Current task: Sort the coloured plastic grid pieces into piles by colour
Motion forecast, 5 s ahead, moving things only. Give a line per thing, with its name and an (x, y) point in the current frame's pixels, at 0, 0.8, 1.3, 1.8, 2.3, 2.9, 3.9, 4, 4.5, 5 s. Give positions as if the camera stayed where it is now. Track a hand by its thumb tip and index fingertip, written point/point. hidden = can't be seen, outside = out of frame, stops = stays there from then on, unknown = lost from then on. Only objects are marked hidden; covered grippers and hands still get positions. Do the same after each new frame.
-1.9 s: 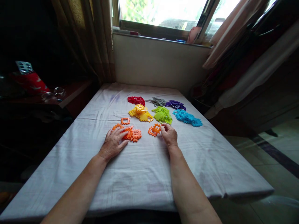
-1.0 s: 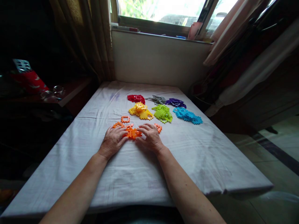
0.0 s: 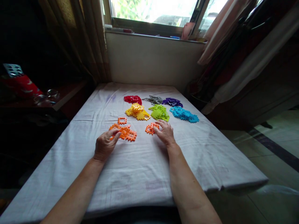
orange window grid piece: (130, 136) (130, 136) (130, 136) (151, 126) (151, 126) (152, 126) hidden hidden hidden hidden
orange triangle piece: hidden hidden hidden (125, 130) (125, 130) (126, 129) (156, 127) (161, 126) (161, 126) hidden
orange arch frame piece: hidden hidden hidden hidden hidden (114, 135) (114, 133) (120, 135) (127, 138) (163, 127)
left hand: (119, 133)/(119, 132) (115, 133)/(115, 131) (111, 134)/(110, 129) (120, 140)/(123, 136) (109, 133)/(111, 130) (108, 135)/(108, 131) (111, 131)/(110, 131) (116, 132)/(115, 131) (124, 135)/(123, 133) (113, 142)/(113, 135)
right hand: (153, 128)/(153, 124) (153, 125)/(152, 124) (130, 141)/(131, 134) (148, 128)/(150, 124) (139, 130)/(138, 128) (128, 135)/(125, 133) (154, 127)/(152, 124) (144, 129)/(142, 126) (132, 135)/(130, 131) (167, 126)/(166, 126)

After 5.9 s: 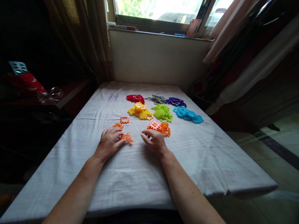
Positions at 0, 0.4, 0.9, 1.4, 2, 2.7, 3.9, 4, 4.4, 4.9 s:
orange triangle piece: (127, 138) (145, 127) (164, 130) hidden hidden hidden hidden hidden hidden hidden
small orange grid piece: (118, 126) (119, 129) (119, 127) (155, 129) (163, 129) hidden hidden hidden hidden hidden
pile of orange pieces: (159, 129) (159, 129) (159, 129) (159, 129) (159, 129) (160, 130) (190, 131) (190, 132) (188, 131) (177, 129)
pile of blue pieces: (188, 115) (188, 115) (188, 115) (188, 115) (188, 115) (188, 115) (188, 115) (188, 115) (188, 115) (175, 112)
left hand: (126, 140)/(124, 137) (124, 134)/(121, 126) (121, 132)/(117, 125) (155, 134)/(155, 125) (133, 123)/(129, 117) (158, 132)/(156, 121) (122, 129)/(123, 125) (122, 129)/(122, 125) (116, 125)/(116, 121) (116, 125)/(115, 122)
right hand: (142, 135)/(141, 133) (152, 130)/(150, 129) (172, 129)/(169, 129) (175, 127)/(171, 126) (171, 128)/(168, 127) (168, 126)/(168, 123) (175, 125)/(177, 125) (177, 124)/(178, 121) (207, 118)/(208, 116) (181, 110)/(180, 109)

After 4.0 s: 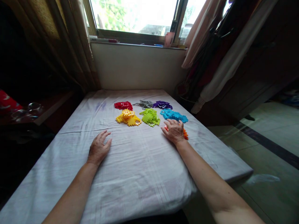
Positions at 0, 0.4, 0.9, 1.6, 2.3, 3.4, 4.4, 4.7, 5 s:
pile of orange pieces: (178, 133) (176, 131) (166, 131) (131, 136) (131, 136) (129, 137) (132, 141) stops
pile of blue pieces: (174, 116) (174, 116) (163, 114) (138, 113) (139, 121) (139, 121) hidden hidden hidden
pile of green pieces: (150, 117) (150, 117) (149, 117) (126, 119) (126, 121) hidden hidden hidden hidden
pile of yellow pieces: (128, 118) (128, 118) (128, 118) (113, 116) (113, 122) hidden hidden hidden hidden
pile of purple pieces: (163, 105) (163, 105) (163, 105) (163, 105) (144, 104) (117, 118) hidden hidden hidden
pile of grey pieces: (145, 104) (145, 104) (145, 104) (145, 104) (137, 102) (128, 103) stops
left hand: (110, 138)/(111, 133) (103, 135)/(103, 131) (103, 135)/(103, 132) (105, 115)/(105, 114) (129, 103)/(127, 106) unknown
right hand: (164, 126)/(165, 123) (190, 117)/(191, 115) (168, 112)/(167, 111) (143, 105)/(142, 103) (143, 100)/(142, 101) (134, 137)/(136, 124) (139, 108)/(140, 107) (134, 101)/(135, 102) (131, 100)/(134, 100)

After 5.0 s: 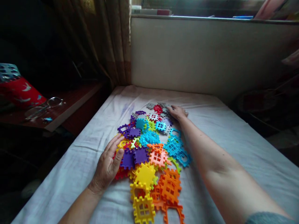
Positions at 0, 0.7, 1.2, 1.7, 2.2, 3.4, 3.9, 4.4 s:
yellow window grid piece: hidden hidden hidden hidden hidden (144, 152) (144, 152) (145, 159)
left hand: (121, 151)/(124, 139) (133, 161)/(130, 142) (142, 196)/(142, 167) (161, 181)/(159, 160) (129, 153)/(120, 139) (96, 156)/(95, 143) (132, 189)/(133, 174) (124, 170)/(118, 153)
right hand: (168, 107)/(171, 106) (140, 162)/(141, 148) (154, 162)/(154, 142) (184, 164)/(181, 148) (150, 199)/(151, 170) (181, 164)/(176, 153) (153, 189)/(153, 178) (143, 165)/(148, 147)

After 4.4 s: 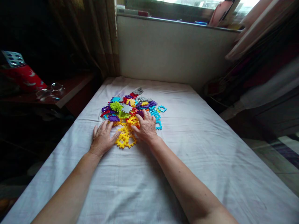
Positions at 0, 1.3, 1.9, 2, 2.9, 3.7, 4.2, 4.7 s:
yellow window grid piece: (133, 121) (176, 126) (177, 128) (177, 128) hidden hidden hidden hidden
yellow grid piece: hidden (125, 136) (129, 139) (132, 140) (176, 126) (176, 133) (176, 133) hidden
yellow frame piece: hidden hidden hidden hidden (130, 139) (139, 138) (179, 126) (175, 130)
left hand: (119, 131)/(114, 123) (123, 142)/(122, 130) (131, 148)/(132, 132) (133, 149)/(135, 133) (130, 146)/(129, 145) (135, 146)/(137, 144) (122, 134)/(120, 129) (121, 137)/(118, 129)
right hand: (132, 127)/(135, 116) (179, 126)/(182, 122) (136, 141)/(135, 135) (136, 141)/(134, 138) (173, 127)/(177, 121) (144, 137)/(143, 132) (184, 126)/(182, 123) (184, 129)/(181, 126)

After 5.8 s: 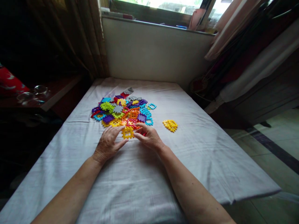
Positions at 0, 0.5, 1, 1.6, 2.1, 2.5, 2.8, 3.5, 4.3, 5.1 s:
yellow square grid piece: (128, 133) (168, 116) (168, 123) hidden hidden hidden hidden hidden hidden hidden
yellow open grid piece: hidden hidden (125, 131) (127, 134) (125, 140) (162, 119) (173, 122) (172, 123) hidden hidden
yellow lattice piece: hidden hidden hidden hidden (117, 124) (114, 124) (115, 126) (131, 130) (173, 123) (174, 123)
left hand: (126, 139)/(125, 127) (126, 139)/(127, 131) (123, 138)/(124, 134) (123, 138)/(124, 133) (116, 133)/(116, 127) (115, 132)/(114, 130) (114, 131)/(113, 132) (127, 137)/(129, 136) (105, 130)/(107, 125) (104, 126)/(103, 126)
right hand: (133, 135)/(133, 128) (171, 118)/(172, 114) (174, 120)/(175, 117) (134, 134)/(133, 133) (126, 146)/(126, 138) (160, 121)/(163, 117) (173, 123)/(176, 121) (135, 133)/(133, 126) (178, 123)/(179, 122) (161, 123)/(158, 122)

